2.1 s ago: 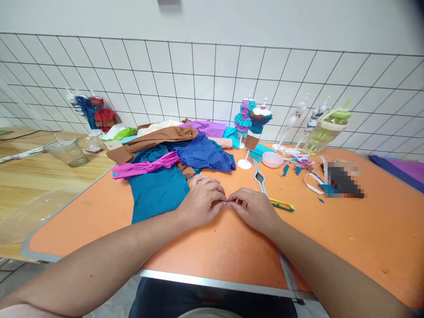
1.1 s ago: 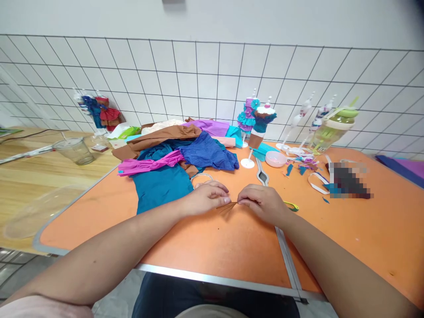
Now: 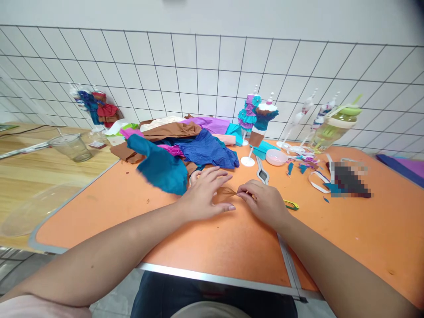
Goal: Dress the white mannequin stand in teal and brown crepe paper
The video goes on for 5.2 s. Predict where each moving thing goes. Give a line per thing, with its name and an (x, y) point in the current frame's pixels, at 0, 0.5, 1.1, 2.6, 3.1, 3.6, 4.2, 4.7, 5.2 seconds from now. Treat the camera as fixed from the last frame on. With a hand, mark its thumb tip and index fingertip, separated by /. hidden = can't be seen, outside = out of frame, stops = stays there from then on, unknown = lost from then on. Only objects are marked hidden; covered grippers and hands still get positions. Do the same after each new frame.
yellow and green thread snips: (290, 205) (290, 205) (290, 205) (264, 194) (260, 204) hidden hidden hidden (250, 215)
left hand: (234, 207)/(232, 179) (228, 194)/(225, 194) (231, 201)/(231, 201) (225, 199)/(228, 202) (222, 195)/(226, 199) (225, 196)/(228, 200) (228, 201)/(230, 203) (227, 197)/(231, 199) (227, 195)/(229, 198)
right hand: (239, 192)/(238, 195) (242, 190)/(240, 194) (235, 199)/(234, 202) (261, 187)/(262, 189) (255, 184)/(255, 186) (232, 212)/(234, 211) (232, 203)/(232, 205) (230, 199)/(234, 202) (229, 197)/(232, 199)

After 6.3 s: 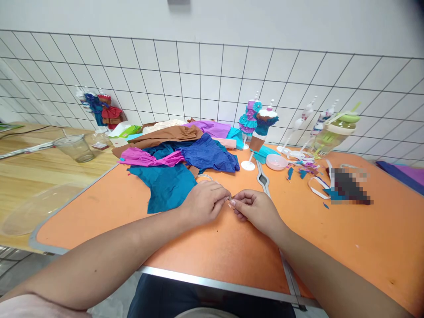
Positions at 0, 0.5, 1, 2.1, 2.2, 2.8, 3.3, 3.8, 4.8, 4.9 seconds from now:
small brown crepe paper piece: (230, 199) (229, 193) (230, 198) (230, 201) (229, 202) (226, 208) (229, 214) (231, 211) (231, 201) (231, 203)
left hand: (225, 198)/(228, 200) (224, 193)/(228, 196) (229, 197)/(227, 205) (232, 199)/(230, 203) (230, 196)/(229, 201) (233, 201)/(229, 200) (236, 208)/(233, 209) (237, 208)/(232, 213) (233, 195)/(230, 199) (233, 195)/(229, 198)
right hand: (229, 202)/(233, 204) (234, 194)/(232, 190) (230, 201)/(234, 198) (230, 203)/(235, 198) (231, 202)/(234, 199) (232, 203)/(232, 203) (233, 205)/(236, 207) (234, 217)/(233, 214) (238, 198)/(237, 197) (238, 199)/(236, 198)

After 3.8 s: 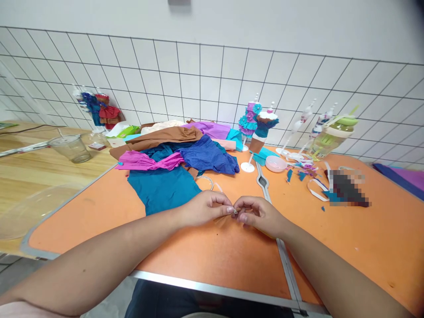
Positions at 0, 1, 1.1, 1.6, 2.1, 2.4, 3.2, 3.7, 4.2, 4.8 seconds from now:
small brown crepe paper piece: (232, 215) (231, 204) (231, 206) (230, 206) (230, 206) (230, 203) (229, 195) (229, 198) (217, 192) (220, 190)
yellow and green thread snips: (259, 226) (259, 226) (259, 226) (259, 226) (259, 226) (259, 226) (259, 226) (259, 226) (248, 213) (236, 195)
left hand: (238, 211)/(233, 217) (234, 198)/(231, 201) (234, 198)/(229, 201) (233, 198)/(231, 197) (232, 194)/(228, 193) (234, 198)/(229, 199) (226, 187)/(224, 187) (226, 189)/(223, 188) (219, 182)/(217, 181) (219, 182)/(217, 180)
right hand: (235, 221)/(234, 217) (239, 201)/(237, 200) (238, 202)/(237, 200) (228, 208)/(233, 207) (231, 208)/(234, 208) (231, 205)/(234, 209) (228, 204)/(229, 203) (236, 198)/(235, 197) (250, 218)/(254, 218) (235, 199)/(236, 201)

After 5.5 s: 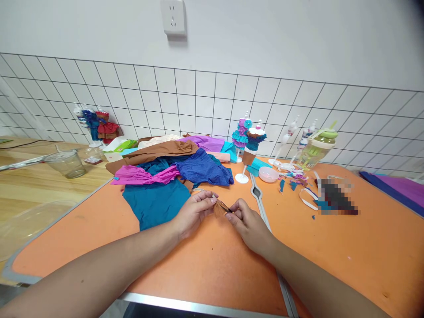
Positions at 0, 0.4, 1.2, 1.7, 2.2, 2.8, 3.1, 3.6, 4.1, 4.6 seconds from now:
small brown crepe paper piece: (219, 208) (218, 209) (221, 206) (231, 220) (247, 201) (263, 196) (242, 168) (239, 165) stops
yellow and green thread snips: (229, 210) (227, 209) (250, 224) (258, 224) stops
white mannequin stand in teal and brown paper: (250, 153) (250, 153) (250, 153) (250, 153) (250, 153) (247, 140) (239, 144) stops
left hand: (218, 200)/(217, 197) (218, 201)/(218, 198) (220, 202)/(219, 192) (230, 223)/(225, 194) (236, 171)/(233, 155) (256, 137)/(252, 139) (244, 139)/(244, 138) (245, 144)/(245, 140) (244, 137)/(243, 139) (238, 152)/(240, 141)
right hand: (227, 215)/(232, 216) (228, 214)/(234, 216) (239, 225)/(242, 212) (226, 214)/(224, 208) (247, 197)/(247, 196) (261, 191)/(263, 191) (240, 162)/(247, 165) (237, 156)/(256, 158) (242, 152)/(256, 158) (241, 149)/(257, 157)

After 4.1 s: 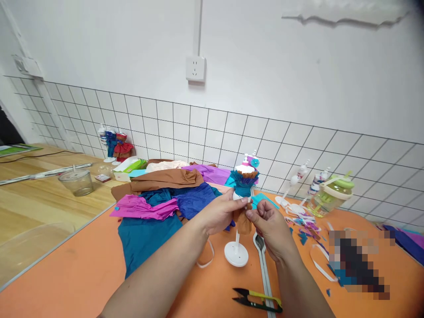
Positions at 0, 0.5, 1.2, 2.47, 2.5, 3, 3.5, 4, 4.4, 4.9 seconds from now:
small brown crepe paper piece: (244, 223) (243, 222) (243, 216) (236, 207) (236, 210) (243, 226) (244, 225) (261, 222) (260, 223) (263, 219)
white mannequin stand in teal and brown paper: (242, 201) (244, 202) (241, 198) (234, 191) (236, 193) (246, 208) (245, 208) (270, 209) (267, 209) (270, 206)
left hand: (251, 199)/(250, 194) (243, 213)/(246, 197) (250, 198)/(248, 192) (244, 194)/(234, 175) (244, 194)/(234, 175) (239, 225)/(247, 186) (242, 226)/(251, 187) (257, 226)/(250, 216) (260, 219)/(254, 215) (260, 213)/(251, 214)
right hand: (248, 210)/(262, 215) (246, 208)/(264, 215) (251, 206)/(259, 212) (256, 206)/(258, 212) (258, 205)/(259, 209) (246, 213)/(249, 203) (251, 213)/(249, 199) (266, 209)/(273, 199) (264, 209)/(271, 197) (265, 205)/(276, 194)

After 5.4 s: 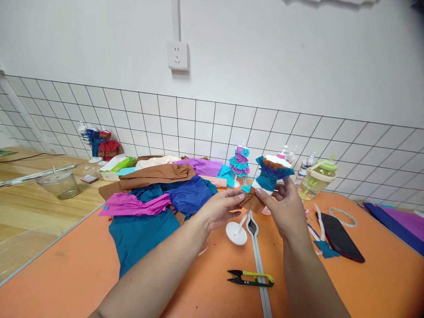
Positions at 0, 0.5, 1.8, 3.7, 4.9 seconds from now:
small brown crepe paper piece: (252, 202) (251, 204) (233, 195) (235, 204) (237, 210)
white mannequin stand in teal and brown paper: (262, 190) (261, 192) (227, 182) (233, 188) (236, 193)
left hand: (249, 198)/(246, 197) (240, 220)/(244, 199) (234, 189)/(227, 177) (240, 190)/(234, 186) (244, 196)/(236, 188)
right hand: (257, 188)/(269, 178) (256, 190)/(270, 178) (237, 199)/(238, 202) (244, 200)/(239, 195) (245, 200)/(244, 205)

